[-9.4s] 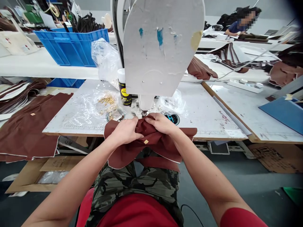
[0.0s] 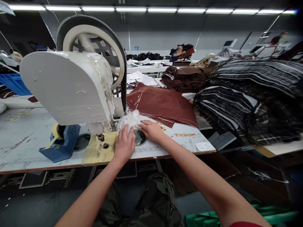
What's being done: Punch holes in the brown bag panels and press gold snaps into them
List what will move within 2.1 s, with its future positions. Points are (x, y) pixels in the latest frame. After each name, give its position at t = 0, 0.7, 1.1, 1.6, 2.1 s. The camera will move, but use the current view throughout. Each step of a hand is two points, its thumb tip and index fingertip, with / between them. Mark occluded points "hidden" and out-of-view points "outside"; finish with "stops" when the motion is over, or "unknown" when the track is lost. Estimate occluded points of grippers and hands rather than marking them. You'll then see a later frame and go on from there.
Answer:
clear plastic bag of snaps: (130, 122) (130, 122) (132, 122) (134, 124) (138, 124)
left hand: (134, 137)/(133, 127) (133, 138)/(134, 129) (138, 143)/(141, 133) (136, 151)/(143, 144) (92, 163)/(87, 155)
right hand: (142, 130)/(140, 126) (139, 132)/(140, 134) (147, 127)/(148, 128) (127, 130)/(128, 129) (132, 125)/(133, 126)

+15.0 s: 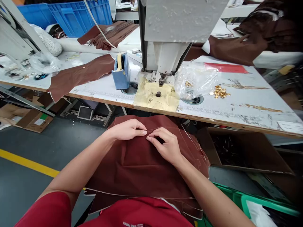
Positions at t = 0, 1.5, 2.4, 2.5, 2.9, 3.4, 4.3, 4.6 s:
brown bag panel: (144, 161) (154, 167) (151, 171) (151, 171) (151, 172) (149, 170) (148, 168) (148, 167)
gold snap: hidden (157, 133) (154, 143) (153, 143) (153, 142) (152, 143) (150, 140) (150, 140)
left hand: (149, 134)/(145, 140) (157, 134)/(156, 124) (154, 143)/(153, 134) (154, 144)/(154, 134) (156, 144)/(155, 133) (153, 146)/(153, 134) (151, 143)/(151, 133) (148, 142)/(150, 131)
right hand: (150, 138)/(149, 138) (161, 135)/(155, 126) (156, 146)/(148, 133) (156, 145)/(149, 133) (155, 144)/(149, 132) stops

